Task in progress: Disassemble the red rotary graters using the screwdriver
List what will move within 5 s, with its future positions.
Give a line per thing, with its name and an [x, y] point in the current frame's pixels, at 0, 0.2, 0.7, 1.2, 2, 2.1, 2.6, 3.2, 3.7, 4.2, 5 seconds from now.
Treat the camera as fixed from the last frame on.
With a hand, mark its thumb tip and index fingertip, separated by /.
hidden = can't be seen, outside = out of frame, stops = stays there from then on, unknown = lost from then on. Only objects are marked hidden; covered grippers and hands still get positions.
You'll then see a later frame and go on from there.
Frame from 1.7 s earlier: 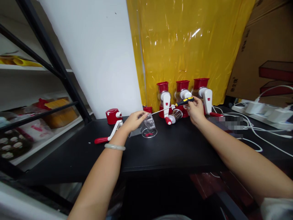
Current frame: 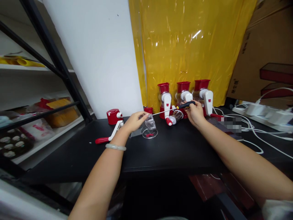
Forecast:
left hand: [148, 115]/[150, 117] [149, 115]/[150, 117] [148, 115]/[150, 116] [149, 115]/[150, 117] [149, 115]/[150, 117] [149, 115]/[150, 117] [149, 115]/[150, 117] [145, 115]/[150, 115] [144, 116]/[147, 116] [141, 115]/[141, 116] [143, 110]/[143, 121]
right hand: [187, 102]/[192, 101] [188, 104]/[192, 99] [186, 107]/[192, 99] [190, 102]/[195, 100] [190, 103]/[192, 99] [189, 102]/[192, 99] [188, 103]/[191, 101] [187, 108]/[192, 101] [190, 100]/[191, 102] [190, 101]/[192, 100] [195, 97]/[193, 100]

